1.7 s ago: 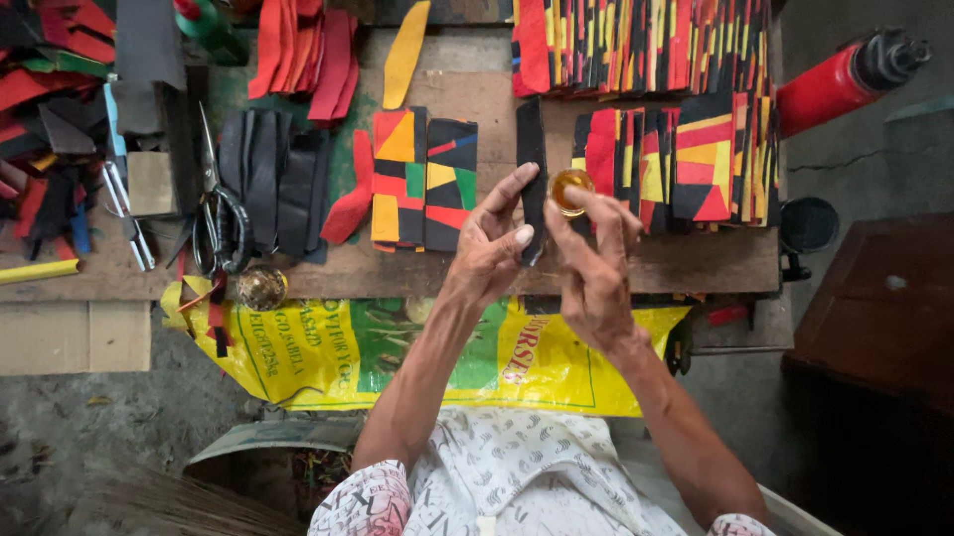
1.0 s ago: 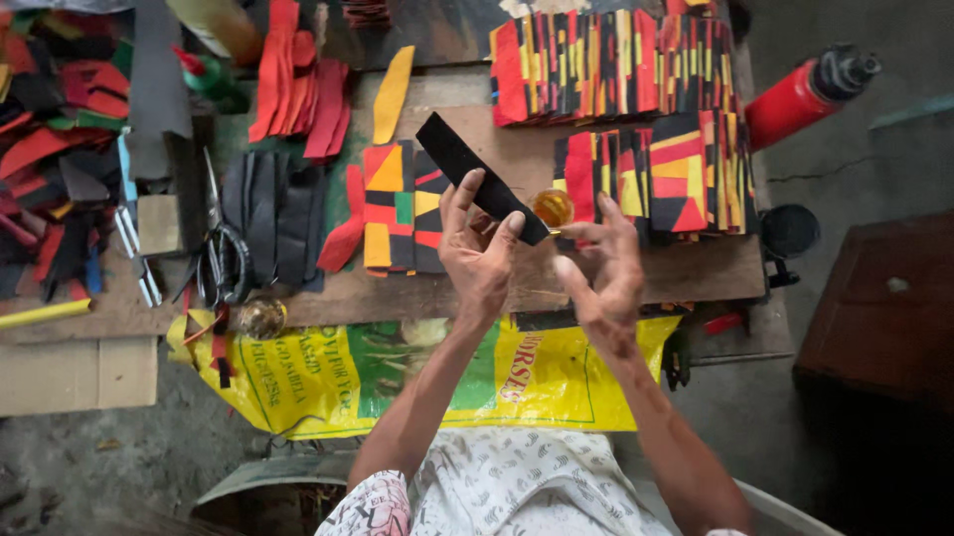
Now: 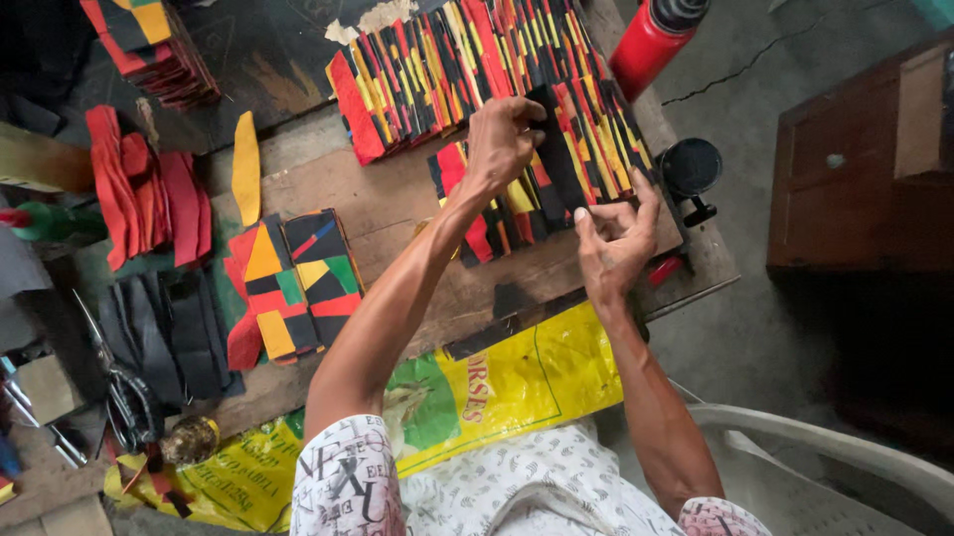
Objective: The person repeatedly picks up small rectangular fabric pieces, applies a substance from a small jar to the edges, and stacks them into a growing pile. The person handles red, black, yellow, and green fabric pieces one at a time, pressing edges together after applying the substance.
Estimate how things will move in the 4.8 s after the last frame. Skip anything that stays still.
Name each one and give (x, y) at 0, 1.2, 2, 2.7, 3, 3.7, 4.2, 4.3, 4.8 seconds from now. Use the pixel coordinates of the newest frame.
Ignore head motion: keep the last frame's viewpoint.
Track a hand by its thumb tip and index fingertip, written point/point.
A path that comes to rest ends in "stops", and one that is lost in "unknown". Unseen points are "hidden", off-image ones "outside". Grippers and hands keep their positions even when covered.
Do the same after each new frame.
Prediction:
black fabric strip: (559, 156) (480, 177) stops
multicolored patchwork fabric rectangle: (325, 275) (325, 275) (325, 275) (316, 285) (303, 302) (407, 337) stops
left hand: (538, 136)/(540, 110) (473, 170)/(449, 134) (331, 351)/(312, 336) (294, 358)/(285, 360) (275, 390)/(268, 402) (359, 360)/(337, 311) (375, 359)/(340, 306) stops
right hand: (582, 211)/(634, 169) (519, 237)/(558, 190) (446, 261)/(412, 255) (447, 257)/(413, 264) (447, 253)/(416, 260) (381, 314)/(359, 281) (392, 315)/(374, 281) (392, 320)/(372, 283) (369, 330)/(350, 288)

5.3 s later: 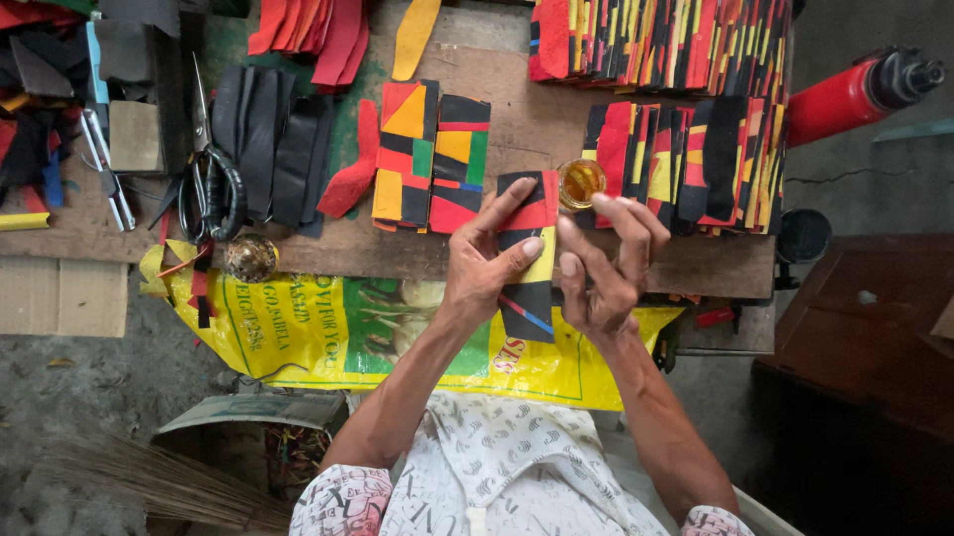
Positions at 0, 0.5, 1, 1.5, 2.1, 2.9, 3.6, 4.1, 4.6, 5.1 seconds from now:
multicolored patchwork fabric rectangle: (526, 255) (517, 234) (498, 213) (509, 212) (498, 203) (478, 186) (469, 184) (501, 215) (517, 230) (535, 230)
left hand: (540, 248)/(532, 184) (529, 226)/(518, 209) (508, 252)/(504, 190) (528, 255)/(517, 183) (520, 245)/(509, 175) (510, 241)/(485, 157) (511, 232)/(473, 152) (504, 241)/(509, 188) (522, 254)/(524, 193) (542, 255)/(541, 186)
right hand: (569, 252)/(565, 220) (591, 216)/(590, 197) (594, 208)/(588, 196) (551, 230)/(546, 187) (547, 221)/(532, 191) (546, 251)/(520, 236) (534, 279)/(513, 235) (594, 214)/(585, 187) (595, 205)/(600, 185) (573, 226)/(581, 152)

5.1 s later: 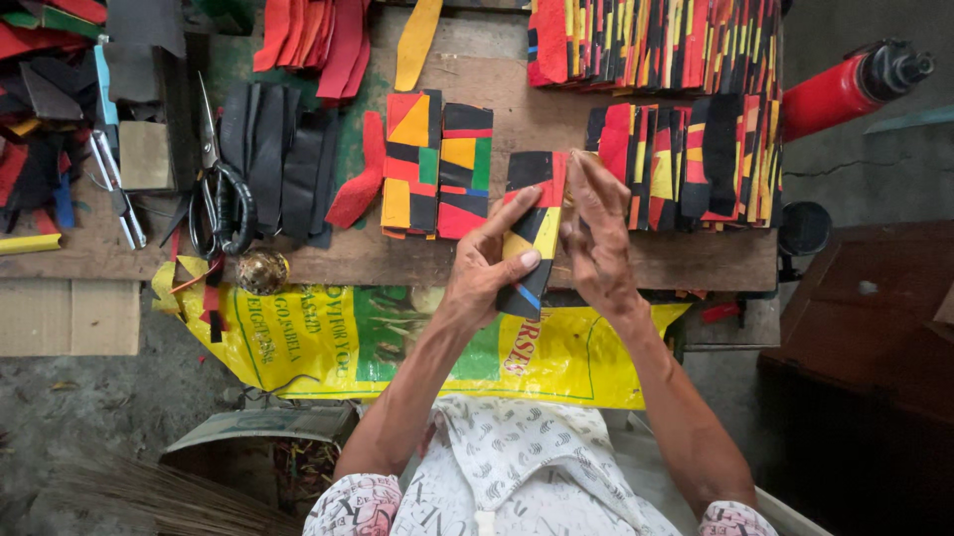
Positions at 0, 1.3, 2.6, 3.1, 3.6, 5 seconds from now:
multicolored patchwork fabric rectangle: (531, 234) (748, 170) (713, 163) stops
pinkish-red fabric strip: (343, 48) (343, 48) (343, 48) (343, 48) (335, 80) (554, 258)
left hand: (538, 258)/(535, 191) (717, 148)/(732, 114) (464, 47)/(464, 10) (334, 73)/(324, 71) (325, 128)/(321, 80) (548, 284)/(554, 206)
right hand: (568, 229)/(572, 156) (749, 228)/(824, 212) (672, 234)/(680, 254) (621, 195)/(595, 172) (611, 205)/(585, 192) (588, 244)/(585, 206)

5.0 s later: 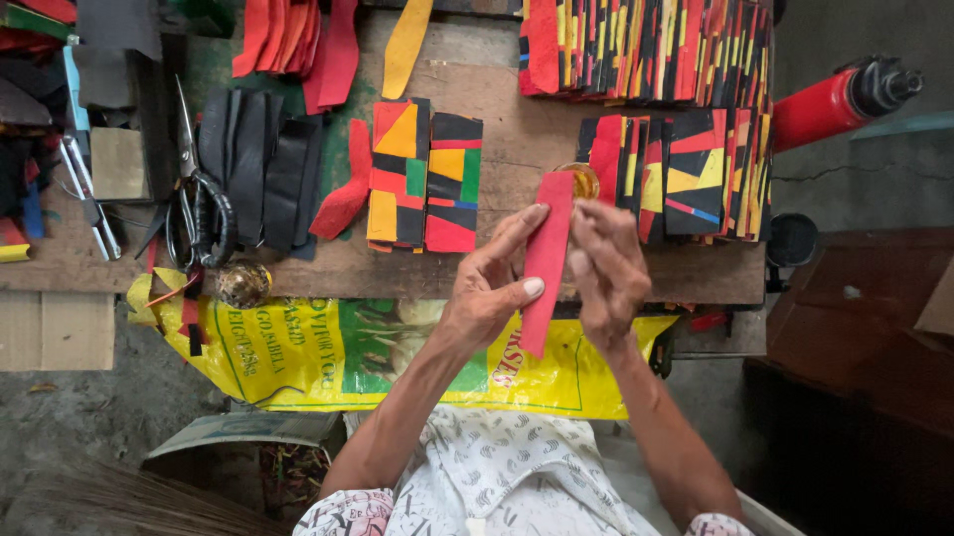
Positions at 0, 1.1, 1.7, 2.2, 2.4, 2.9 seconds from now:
pinkish-red fabric strip: (546, 262) (513, 194) (528, 197) (519, 184) (538, 200) (561, 227)
left hand: (538, 290)/(544, 211) (525, 232)/(497, 152) (547, 245)/(524, 160) (539, 231)/(512, 151) (550, 250)/(532, 163) (571, 282)/(573, 190)
right hand: (578, 250)/(574, 212) (576, 249)/(580, 218) (579, 226)/(583, 210) (571, 284)/(555, 264) (562, 244)/(561, 207) (595, 196)/(613, 136)

